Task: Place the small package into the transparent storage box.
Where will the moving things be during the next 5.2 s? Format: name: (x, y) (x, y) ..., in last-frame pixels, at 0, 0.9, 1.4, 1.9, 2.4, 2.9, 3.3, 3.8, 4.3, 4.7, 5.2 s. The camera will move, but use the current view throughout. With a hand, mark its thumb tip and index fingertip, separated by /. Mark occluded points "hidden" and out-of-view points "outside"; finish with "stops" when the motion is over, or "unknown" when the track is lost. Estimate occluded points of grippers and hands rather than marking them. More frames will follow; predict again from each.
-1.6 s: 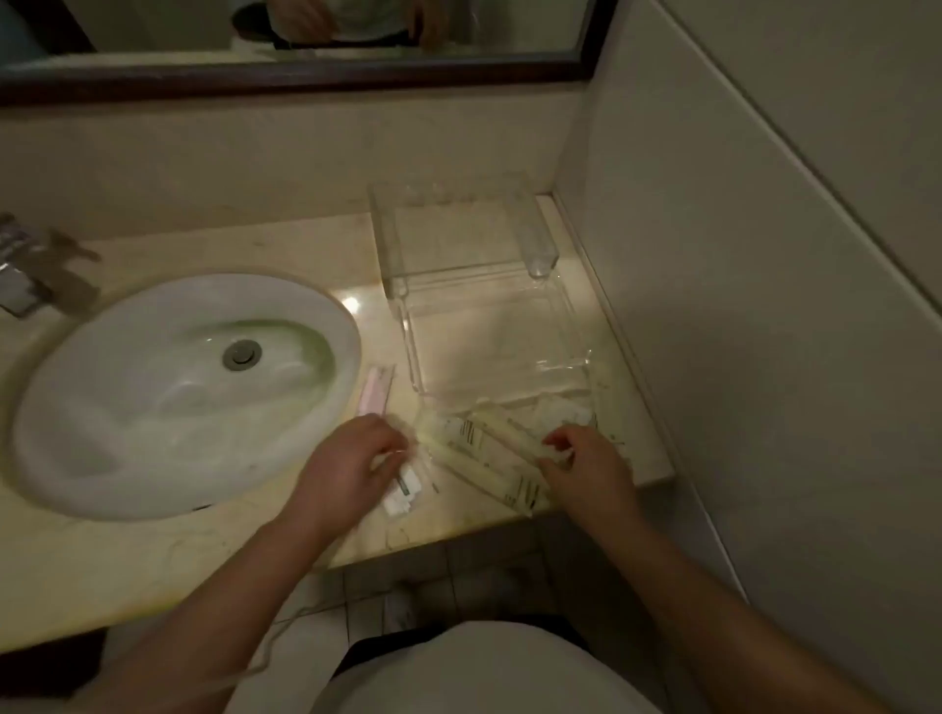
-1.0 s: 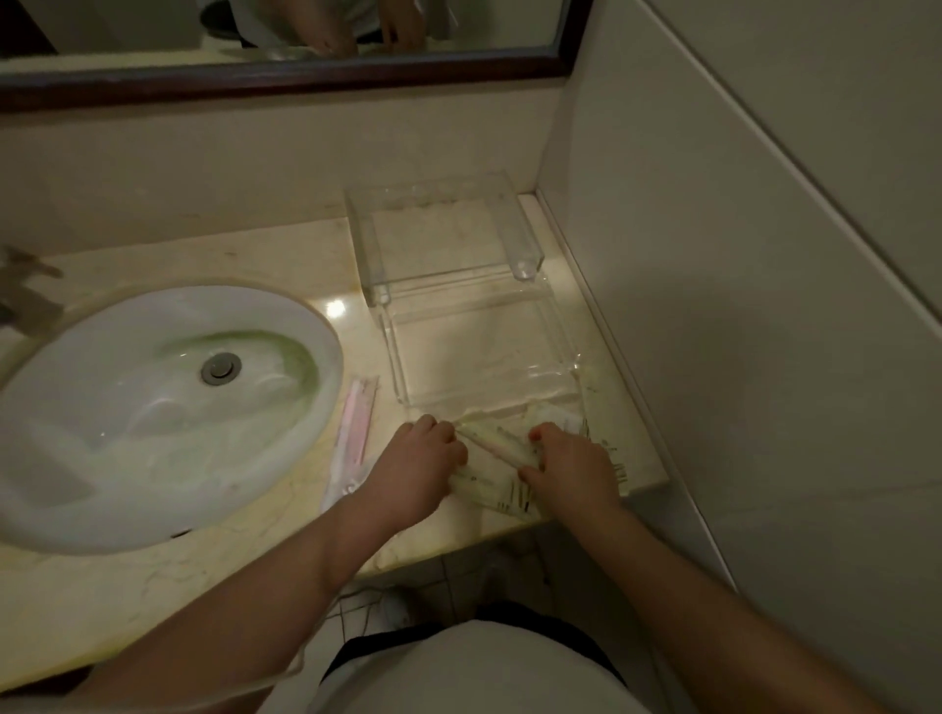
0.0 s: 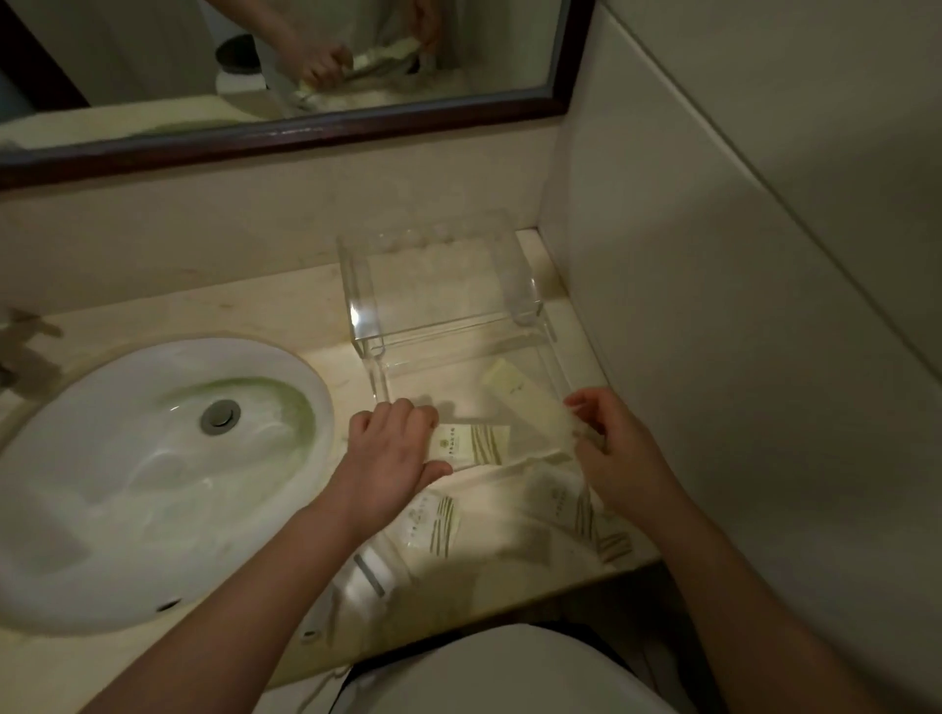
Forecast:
long yellow striped packet: (449, 445) (478, 419) (465, 421) stops
long yellow striped packet: (542, 406) (481, 373) (455, 396) (450, 402) (459, 399) stops
long yellow striped packet: (606, 520) (606, 520) (606, 520) (606, 520) (606, 520) (606, 520) (606, 520) (594, 477) (567, 525) (521, 430) (516, 361)
small white striped packet: (559, 499) (559, 499) (559, 499) (559, 499) (559, 499) (559, 499) (565, 501) (464, 486) (426, 456) (407, 395) (447, 373)
left hand: (451, 461)/(426, 427) (458, 431)/(467, 410) (489, 469)/(474, 429) (469, 473)/(448, 439) (473, 471)/(452, 449) (525, 511)/(540, 485) (545, 514)/(551, 461) (445, 501)/(444, 479) (409, 450)/(411, 455) (384, 390)/(391, 394) (434, 354)/(437, 348)
right hand: (583, 440)/(563, 407) (513, 365)/(495, 358) (486, 381)/(465, 383) (479, 389)/(467, 381) (498, 378)/(484, 371) (601, 492)/(614, 468) (586, 491)/(603, 460) (569, 487)/(599, 448) (548, 501)/(549, 507) (526, 435)/(507, 417) (530, 369)/(519, 364)

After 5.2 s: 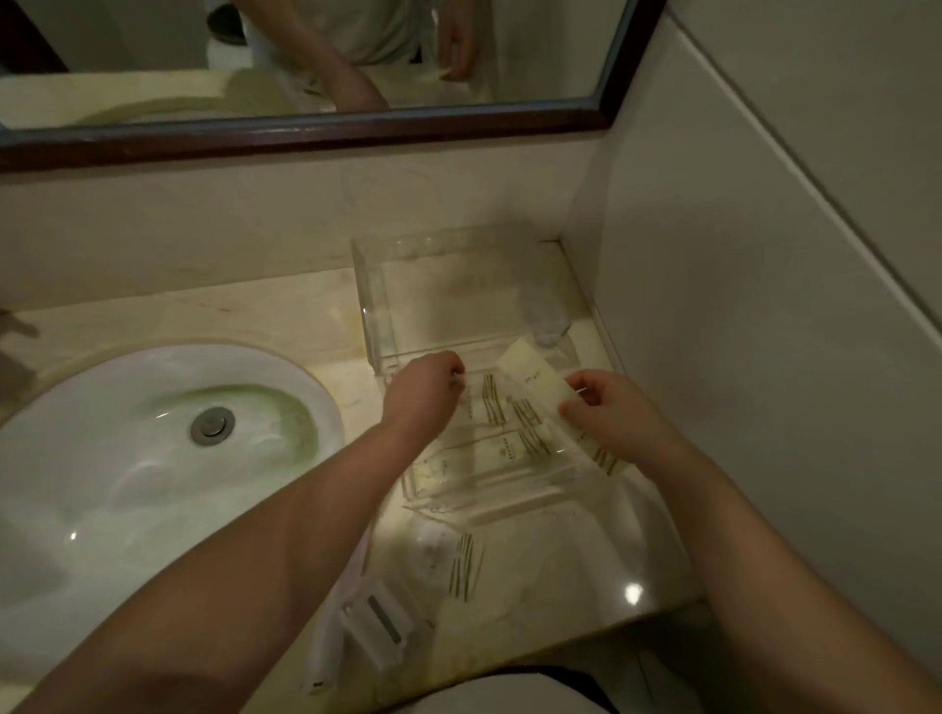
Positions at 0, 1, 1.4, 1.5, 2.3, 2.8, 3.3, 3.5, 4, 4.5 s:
long yellow striped packet: (559, 402) (507, 392) (513, 402) (513, 402) (473, 379) (460, 397) (464, 397) (463, 396) (468, 397) (475, 397)
small white striped packet: (471, 400) (461, 406) (462, 411) (463, 413) (472, 453) stops
left hand: (456, 377)/(459, 370) (477, 441)/(454, 399) (445, 439)/(446, 399) (449, 437)/(449, 407) (465, 488)/(460, 469) (466, 509)/(471, 480) (474, 515)/(468, 466) (473, 515)/(465, 466) (478, 503)/(470, 454) (353, 581)/(365, 567)
right hand: (565, 404)/(552, 397) (516, 385)/(503, 386) (520, 392)/(514, 399) (521, 390)/(514, 399) (479, 367)/(466, 372) (459, 384)/(450, 382) (464, 380)/(453, 381) (477, 375)/(466, 366) (504, 399)/(493, 380) (442, 522)/(443, 505)

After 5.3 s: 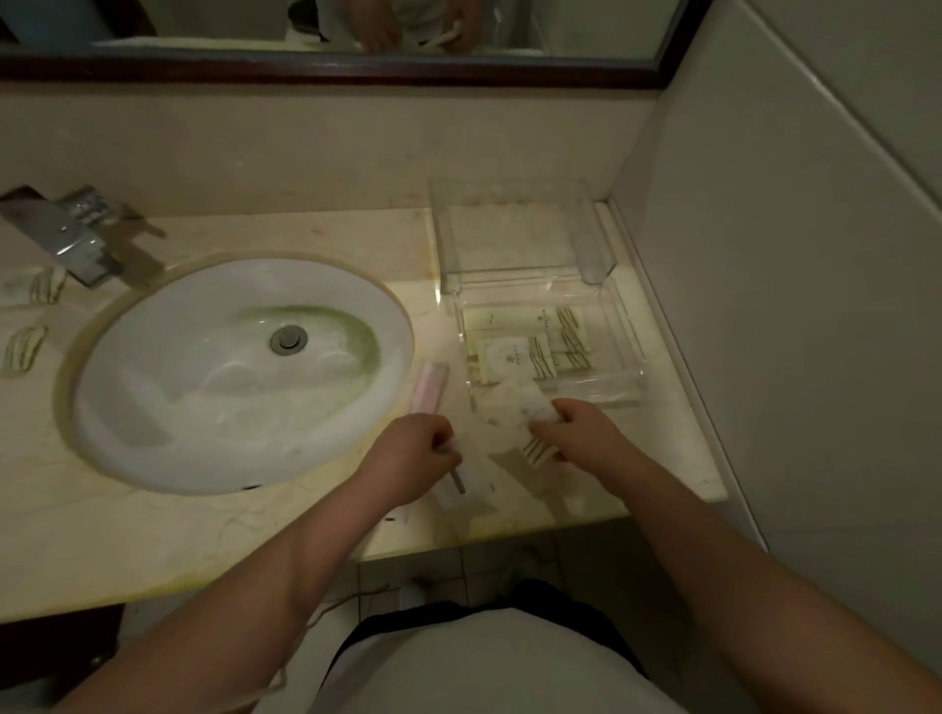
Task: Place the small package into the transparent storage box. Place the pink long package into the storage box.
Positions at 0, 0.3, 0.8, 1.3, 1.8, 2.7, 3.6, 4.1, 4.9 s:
small white striped packet: (536, 424) (590, 352) (586, 349) (577, 353) stops
clear packet of cotton swabs: (452, 474) (478, 405) (499, 345) (506, 316) (502, 314) stops
long pink toothbrush package: (421, 408) (421, 408) (421, 408) (421, 408) (421, 408) (421, 408) (206, 419) (24, 405) (208, 352)
left hand: (457, 451)/(439, 460) (469, 388)/(451, 399) (487, 339)/(487, 338) (501, 300)/(491, 292) (492, 298)/(480, 282) (380, 369)/(376, 363) (63, 501)/(72, 491) outside (5, 383)/(46, 401)
right hand: (530, 423)/(528, 418) (602, 357)/(606, 345) (601, 331)/(597, 333) (594, 343)/(599, 320) (598, 339)/(596, 322) (474, 371)/(468, 360) (224, 418)/(236, 413) (23, 414)/(21, 404) (227, 370)/(205, 378)

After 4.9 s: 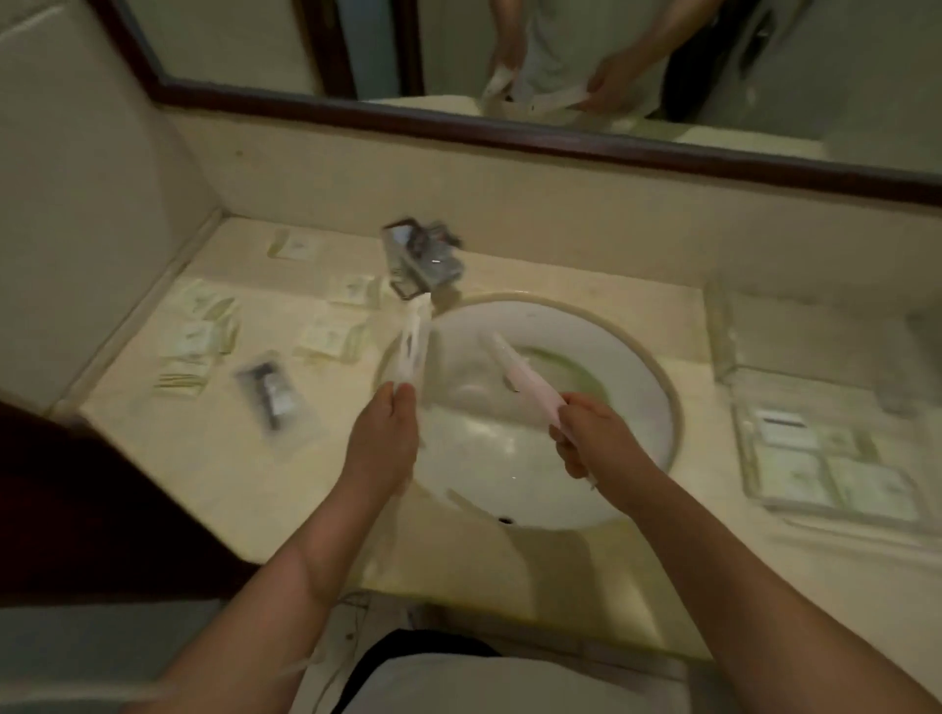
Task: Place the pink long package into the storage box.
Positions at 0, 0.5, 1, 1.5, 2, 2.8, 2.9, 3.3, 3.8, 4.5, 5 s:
long pink toothbrush package: (542, 396) (895, 529) outside outside outside (854, 431) (846, 435) (839, 434) (836, 437) (838, 434) (827, 439)
long white toothbrush package: (411, 361) (766, 465) (870, 435) (878, 410) (868, 409) (858, 416) (858, 416) (846, 414) stops
left hand: (404, 386)/(416, 406) (730, 490)/(743, 473) (815, 433)/(804, 419) (819, 408)/(842, 400) (802, 404)/(806, 398) (796, 417)/(817, 390) (801, 417)/(804, 401) (799, 412)/(807, 402) (788, 436)/(788, 416) (785, 442)/(802, 428) (812, 453)/(799, 404)
right hand: (564, 421)/(542, 422) (871, 475)/(829, 489) outside outside outside/(924, 385) (899, 440)/(886, 445) (896, 440)/(881, 448) (879, 443)/(866, 421) (881, 445)/(876, 430) (886, 452)/(880, 441) (874, 452)/(878, 446)

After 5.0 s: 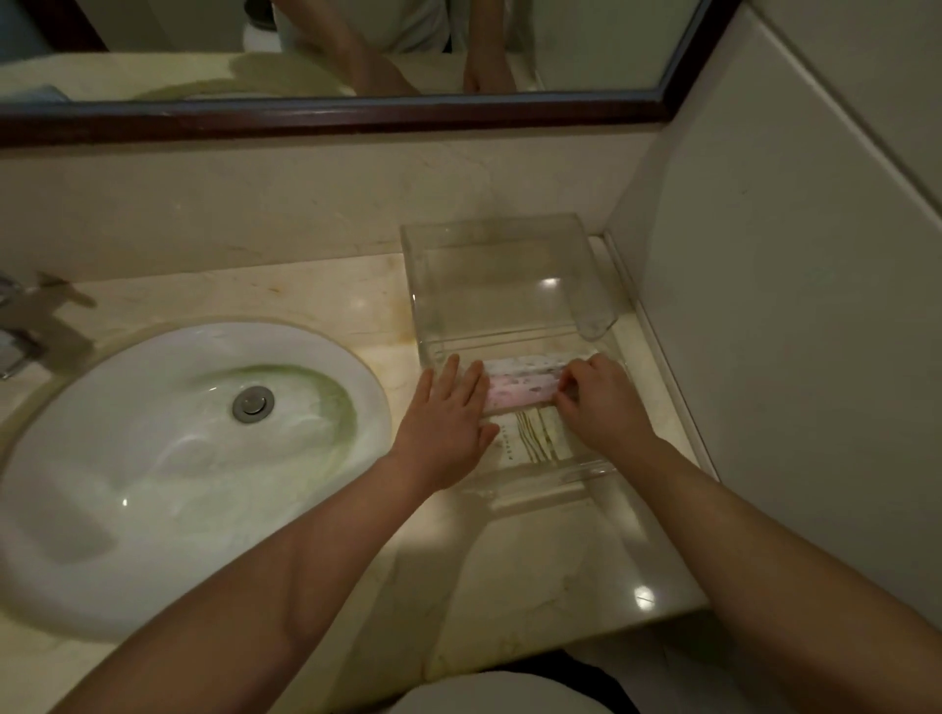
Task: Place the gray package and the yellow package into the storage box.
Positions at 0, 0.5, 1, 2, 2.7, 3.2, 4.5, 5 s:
gray razor package: hidden outside outside outside (203, 584) (467, 456) (518, 368) (523, 368)
small yellow striped packet: hidden outside outside outside (383, 564) (629, 461) (588, 424) (570, 433)
left hand: (498, 419)/(487, 368) (209, 504)/(185, 468) outside outside (238, 505)/(248, 509) (474, 419)/(465, 405) (495, 359)/(486, 361) (499, 360)/(491, 366)
right hand: (560, 394)/(567, 384) (296, 460)/(289, 421) outside outside (379, 572)/(379, 566) (626, 475)/(614, 462) (589, 415)/(603, 391) (555, 382)/(563, 354)

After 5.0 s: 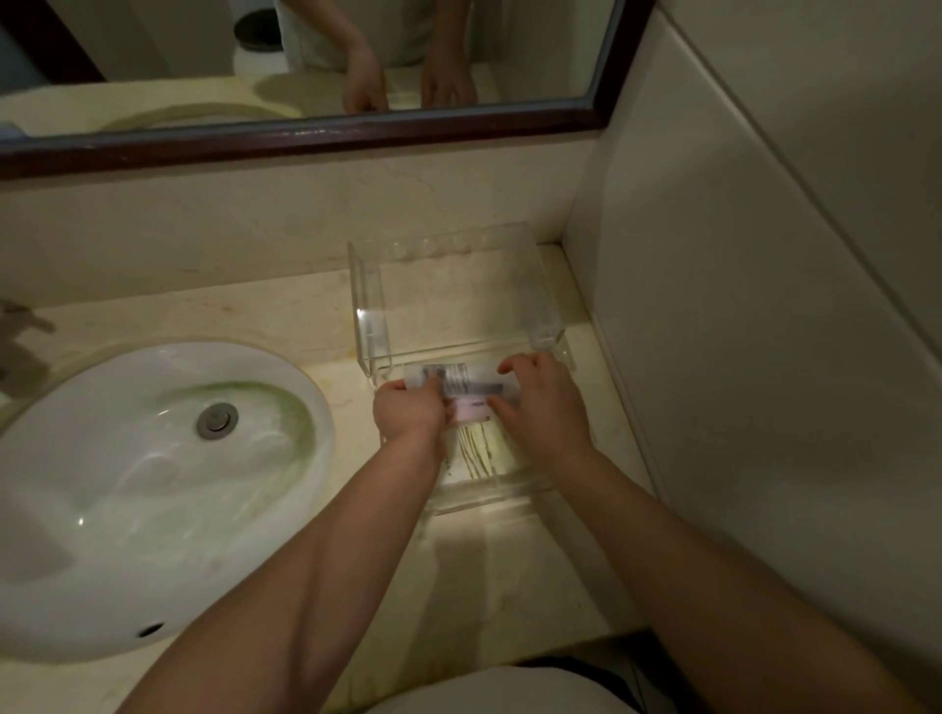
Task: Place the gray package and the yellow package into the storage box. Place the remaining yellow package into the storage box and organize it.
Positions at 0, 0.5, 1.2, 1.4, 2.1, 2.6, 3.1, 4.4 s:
small yellow striped packet: outside outside outside outside outside outside outside (440, 461)
small yellow striped packet: outside outside outside outside outside outside outside (575, 468)
left hand: (438, 376)/(431, 382) (468, 427)/(448, 376) (29, 589)/outside outside outside outside outside (421, 462)/(405, 445)
right hand: (493, 397)/(503, 368) (495, 394)/(488, 380) (167, 503)/(157, 459) outside outside outside outside (585, 488)/(591, 462)

